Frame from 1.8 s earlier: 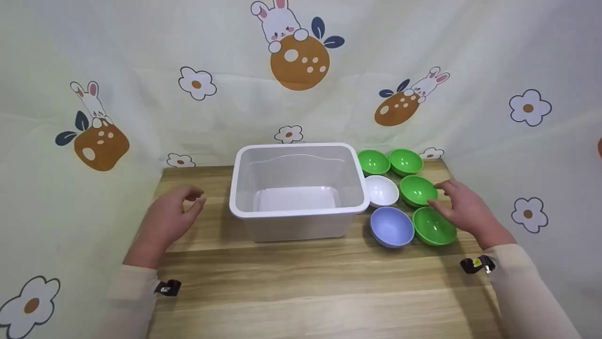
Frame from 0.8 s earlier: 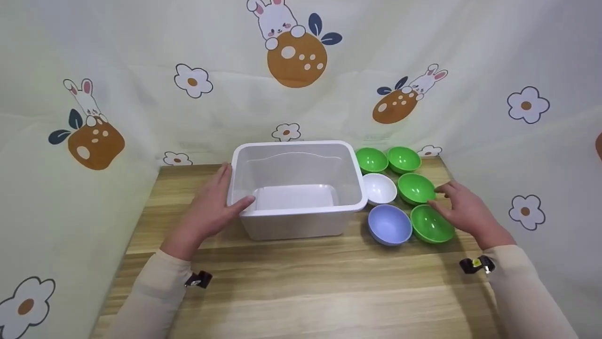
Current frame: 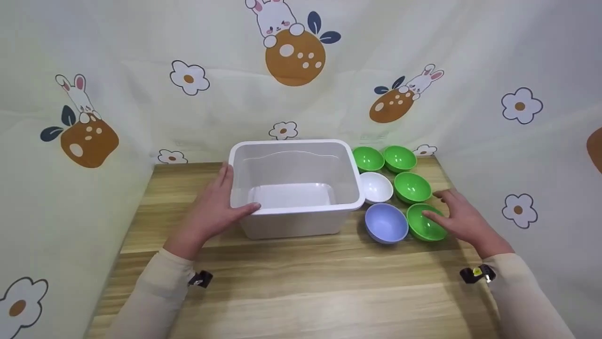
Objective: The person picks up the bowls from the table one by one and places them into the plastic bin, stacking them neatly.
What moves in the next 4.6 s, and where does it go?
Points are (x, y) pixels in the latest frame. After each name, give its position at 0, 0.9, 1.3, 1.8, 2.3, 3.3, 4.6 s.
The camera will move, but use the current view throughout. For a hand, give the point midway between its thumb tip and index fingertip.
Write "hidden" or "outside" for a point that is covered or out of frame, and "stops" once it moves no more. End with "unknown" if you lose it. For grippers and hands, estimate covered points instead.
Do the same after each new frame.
green plastic bowl: (427, 222) (425, 221) (424, 220) (425, 219) (429, 213) (414, 186) (381, 163)
right hand: (424, 207) (422, 223) (420, 223) (420, 222) (424, 215) (409, 189) (375, 167)

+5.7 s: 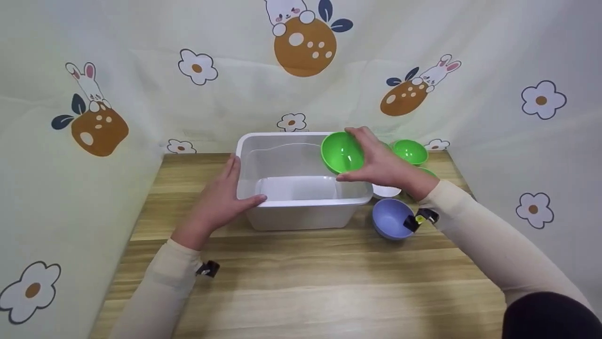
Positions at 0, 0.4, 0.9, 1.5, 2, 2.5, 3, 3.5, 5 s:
green plastic bowl: (342, 153) (327, 152) (310, 149) (295, 146) (286, 136) (281, 141) (276, 149) (270, 166) (266, 182)
right hand: (337, 157) (322, 156) (305, 153) (289, 151) (280, 143) (275, 148) (272, 155) (268, 171) (266, 185)

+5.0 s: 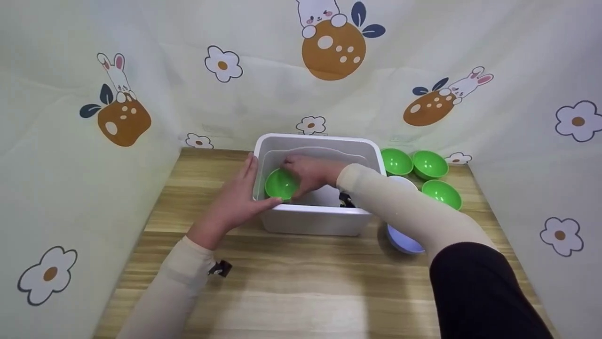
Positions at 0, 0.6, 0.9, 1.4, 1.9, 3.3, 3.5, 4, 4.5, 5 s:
right hand: (281, 186) (283, 190) (283, 191) (285, 192) (288, 189) (385, 176) (393, 188) (410, 215) (410, 225) (407, 229)

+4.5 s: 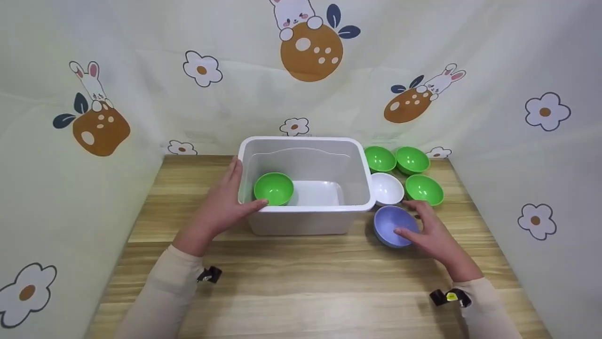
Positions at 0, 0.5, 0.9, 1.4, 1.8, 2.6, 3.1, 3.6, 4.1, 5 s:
blue plastic bowl: (395, 226) (395, 226) (394, 225) (394, 226) (394, 225) (399, 219) (400, 213) (403, 205) (404, 193) (400, 174)
right hand: (395, 219) (393, 224) (389, 229) (387, 227) (387, 227) (392, 221) (393, 214) (396, 206) (397, 196) (394, 176)

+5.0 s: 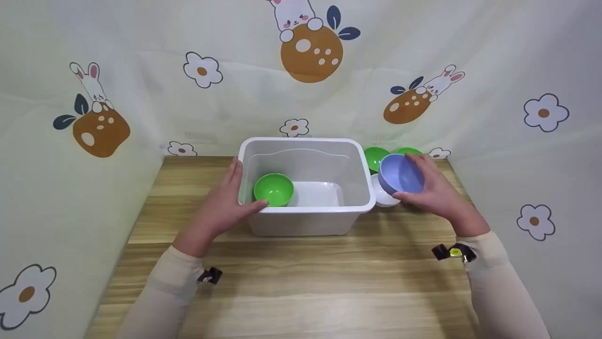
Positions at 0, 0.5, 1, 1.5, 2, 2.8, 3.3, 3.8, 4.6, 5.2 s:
blue plastic bowl: (401, 175) (397, 165) (393, 155) (385, 149) (376, 145) (363, 141) (353, 141) (343, 141) (327, 138) (311, 140)
right hand: (394, 177) (390, 166) (385, 156) (378, 150) (372, 147) (358, 143) (347, 144) (338, 146) (321, 143) (306, 144)

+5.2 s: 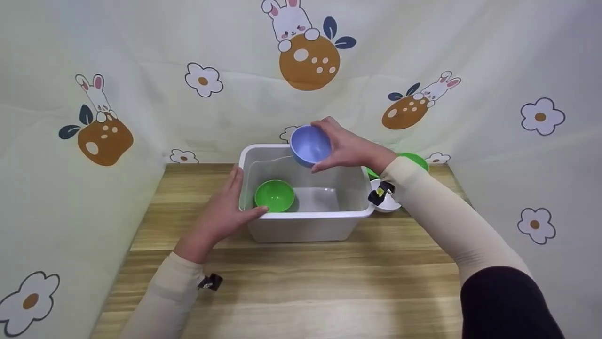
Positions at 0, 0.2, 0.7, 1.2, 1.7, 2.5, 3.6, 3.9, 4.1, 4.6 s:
blue plastic bowl: (310, 146) (306, 147) (296, 149) (290, 155) (285, 157) (277, 169) (271, 184) (272, 186) stops
right hand: (305, 150) (302, 151) (293, 154) (286, 160) (282, 163) (274, 175) (268, 190) stops

